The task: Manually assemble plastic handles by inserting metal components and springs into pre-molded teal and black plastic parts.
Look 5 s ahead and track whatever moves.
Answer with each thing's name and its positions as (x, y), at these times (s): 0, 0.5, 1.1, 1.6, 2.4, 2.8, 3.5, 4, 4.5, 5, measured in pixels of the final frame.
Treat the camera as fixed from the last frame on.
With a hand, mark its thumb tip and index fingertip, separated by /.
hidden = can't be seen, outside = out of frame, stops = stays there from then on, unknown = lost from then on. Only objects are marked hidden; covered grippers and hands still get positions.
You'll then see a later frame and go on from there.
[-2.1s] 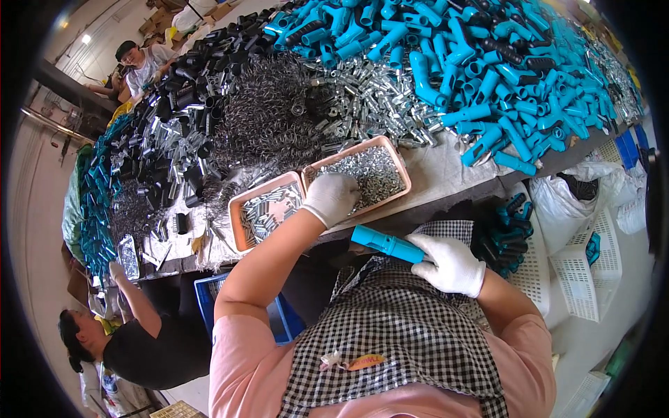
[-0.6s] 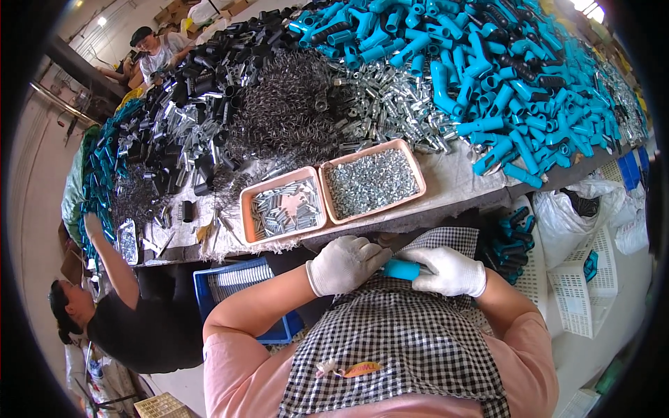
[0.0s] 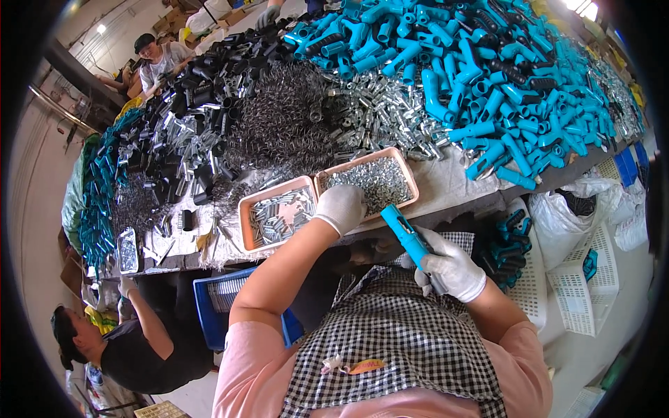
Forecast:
teal barrel with metal tube end: (408, 238) (398, 234) (395, 236) (394, 264) (349, 268) (328, 244) (334, 268) (346, 275) (341, 252) (353, 265)
black ribbed grip sleeve: (187, 219) (187, 219) (187, 219) (187, 219) (187, 219) (191, 214) (315, 242) (343, 243) (343, 233) (365, 256)
metal valve fitting: hidden hidden hidden hidden hidden hidden hidden hidden (390, 110) (377, 246)
left hand: (363, 206)/(353, 207) (363, 207)/(358, 208) (358, 218)/(360, 214) (375, 265)/(377, 245) (331, 284)/(326, 261) (199, 216)/(182, 214) (312, 243)/(312, 224) (356, 253)/(362, 244) (360, 260)/(356, 254) (365, 271)/(354, 254)
right hand: (421, 263)/(411, 230) (416, 248)/(398, 231) (414, 245)/(390, 235) (400, 277)/(386, 252) (358, 285)/(342, 252) (347, 253)/(332, 243) (342, 269)/(326, 261) (364, 277)/(355, 256) (386, 136)/(388, 130) (379, 248)/(378, 240)

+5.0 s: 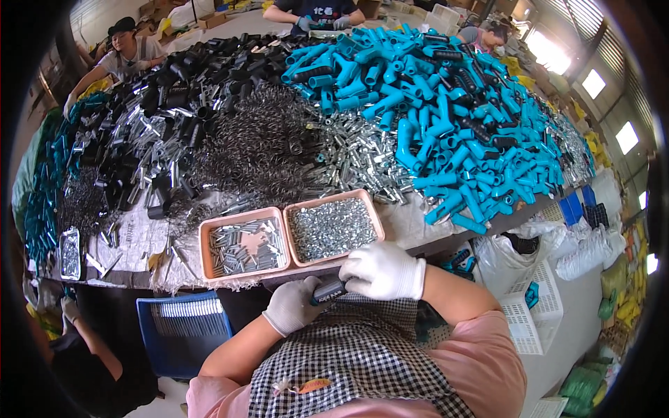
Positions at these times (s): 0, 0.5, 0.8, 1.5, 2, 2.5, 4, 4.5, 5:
teal barrel with metal tube end: (317, 299) (322, 300) (314, 296) (299, 307) (279, 305) (301, 327) (310, 322) (258, 277) (300, 329)
black ribbed grip sleeve: (329, 291) (332, 293) (325, 285) (311, 298) (295, 298) (317, 321) (325, 319) (271, 271) (315, 325)
teal pistol-shaped handle: (403, 149) (403, 149) (403, 149) (406, 250) (366, 314) (349, 316) (355, 296) (326, 266) (363, 307)
metal valve fitting: (347, 283) (345, 274) (344, 269) (330, 282) (324, 288) hidden hidden hidden hidden
left hand: (329, 305)/(317, 288) (340, 309)/(332, 290) (333, 303)/(323, 283) (317, 317)/(306, 297) (283, 308)/(277, 295) (304, 338)/(302, 320) (305, 341)/(312, 328) (255, 280)/(249, 274) (298, 330)/(296, 317)
right hand: (349, 285)/(348, 278) (341, 294)/(333, 267) (386, 177)/(411, 142) (418, 234)/(403, 210) (368, 312)/(351, 300) (362, 321)/(347, 313) (356, 321)/(340, 317) (361, 289)/(346, 255) (369, 262)/(345, 234)

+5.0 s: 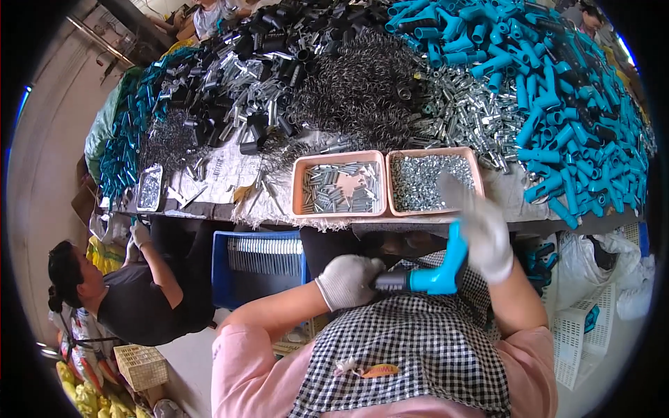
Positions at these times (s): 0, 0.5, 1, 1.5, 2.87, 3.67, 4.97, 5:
teal barrel with metal tube end: (376, 282) (366, 265) (353, 246) (379, 284) (369, 249) hidden (400, 277) (400, 277)
black ribbed grip sleeve: (392, 281) (379, 262) (367, 244) (396, 279) hidden hidden hidden hidden
teal pistol-shaped handle: (445, 272) (418, 254) (413, 234) (430, 252) hidden hidden hidden hidden
metal nozzle tip: hidden hidden hidden hidden hidden (459, 181) (414, 273) (415, 272)
left hand: (374, 282)/(375, 269) (372, 269)/(367, 259) (367, 250)/(365, 240) (373, 301)/(375, 294) (368, 252)/(371, 262) (404, 256)/(410, 242) (413, 297)/(408, 280) (413, 297)/(408, 281)
right hand: (466, 218)/(445, 185) (448, 303)/(417, 275) (443, 229)/(427, 206) (429, 278)/(414, 262) (443, 144)/(449, 132) (467, 192)/(463, 188) (423, 278)/(408, 269) (424, 278)/(410, 268)

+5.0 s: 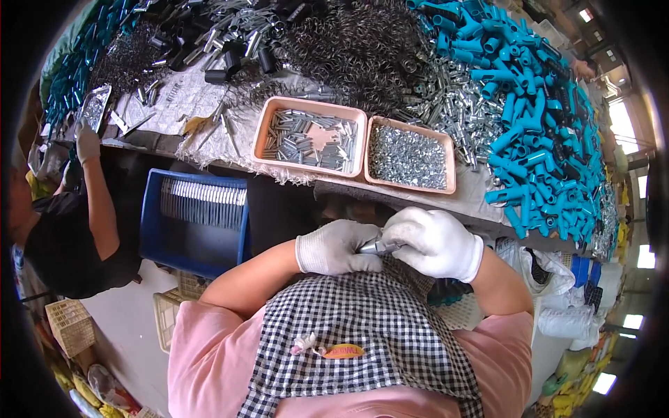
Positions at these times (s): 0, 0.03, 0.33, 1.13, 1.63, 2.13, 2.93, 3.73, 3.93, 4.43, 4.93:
teal barrel with metal tube end: (368, 248) (368, 248) (373, 246) (377, 243) (381, 246) (385, 247) (375, 249) stops
metal nozzle tip: (390, 246) (390, 245) (392, 243) (399, 238) (405, 241) (411, 242) (406, 242) (410, 249) (408, 247) (409, 250) (395, 250)
right hand: (397, 253)/(386, 241) (397, 253)/(388, 240) (387, 255)/(403, 234) (393, 249)/(409, 234) (394, 268)/(398, 231) (400, 263)/(406, 236) (394, 259)/(407, 239) (396, 268)/(406, 241) (404, 274)/(408, 254) (399, 264)/(414, 252) (391, 261)/(405, 256)

